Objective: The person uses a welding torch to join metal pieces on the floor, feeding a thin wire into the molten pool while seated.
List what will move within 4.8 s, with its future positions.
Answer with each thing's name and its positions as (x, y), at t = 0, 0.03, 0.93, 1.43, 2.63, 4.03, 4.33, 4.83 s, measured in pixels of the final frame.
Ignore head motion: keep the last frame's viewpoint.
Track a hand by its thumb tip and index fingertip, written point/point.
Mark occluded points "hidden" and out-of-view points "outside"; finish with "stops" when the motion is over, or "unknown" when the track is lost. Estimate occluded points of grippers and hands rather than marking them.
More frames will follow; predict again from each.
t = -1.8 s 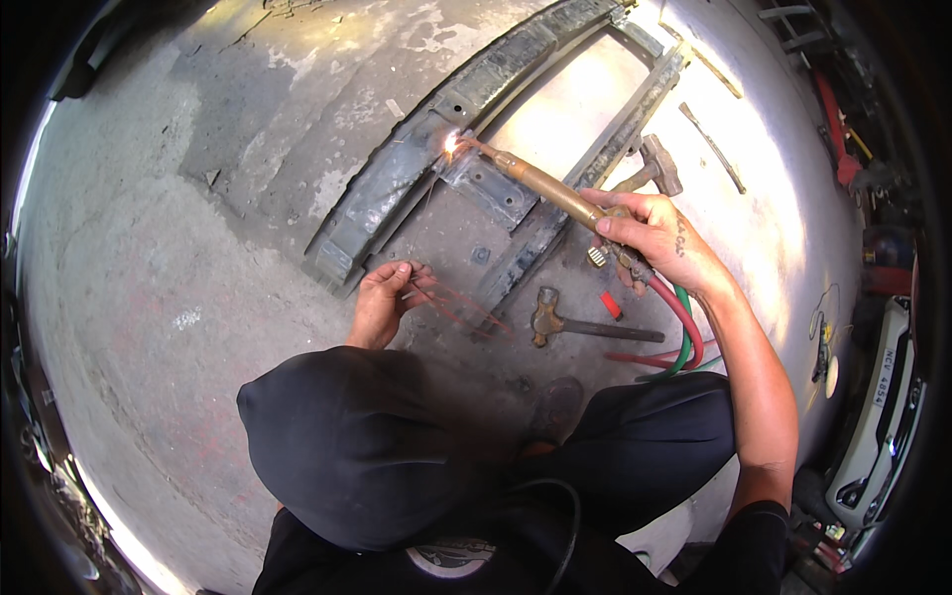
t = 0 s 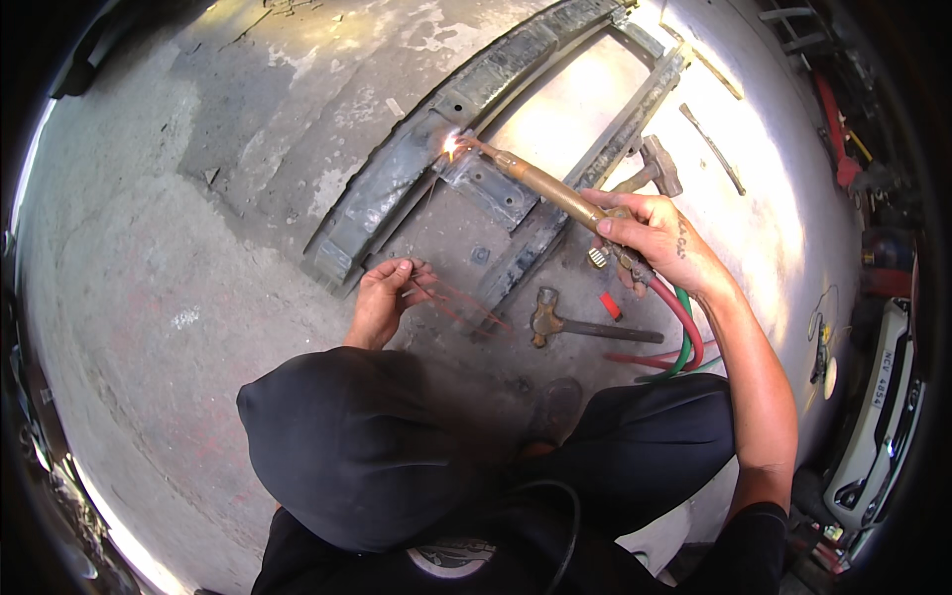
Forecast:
thin looped filler wire: (419, 281) (420, 279) (419, 273) hidden (419, 275) (419, 272) (416, 276) (312, 281)

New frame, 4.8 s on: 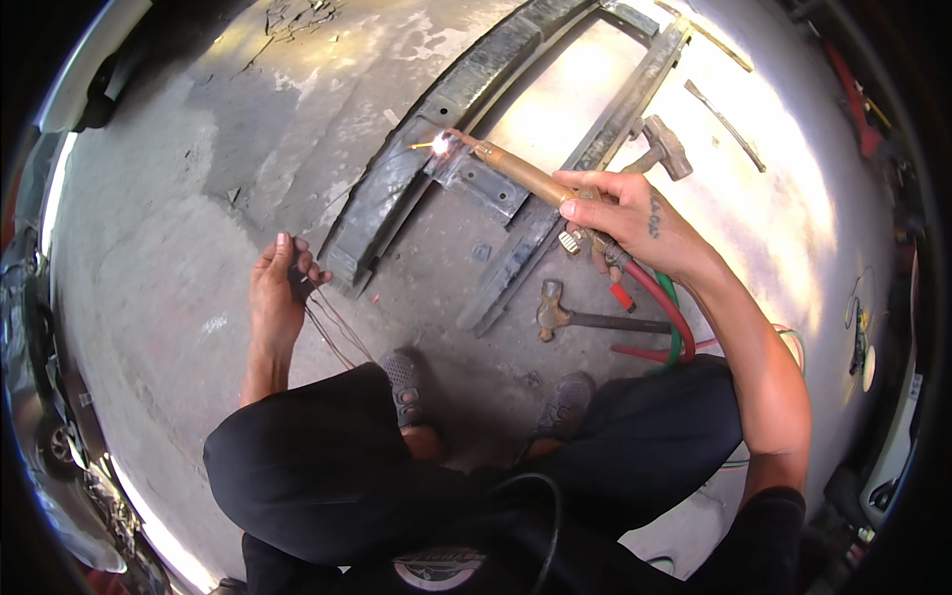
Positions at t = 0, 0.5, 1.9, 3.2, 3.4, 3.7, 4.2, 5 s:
brass gas welding torch with hoses: (534, 181) (514, 184) (544, 173) stops
thin looped filler wire: (311, 286) (272, 272) (431, 297) (442, 314) (448, 319) stops
left hand: (281, 235)/(303, 248) (263, 178)/(288, 185) (404, 272)/(412, 260) (414, 303)/(439, 289) (419, 307)/(444, 292) (417, 304)/(441, 288) (423, 308)/(447, 292) (423, 305)/(449, 290)
right hand: (569, 209)/(559, 184) (531, 219)/(529, 179) (589, 196)/(574, 179) stops

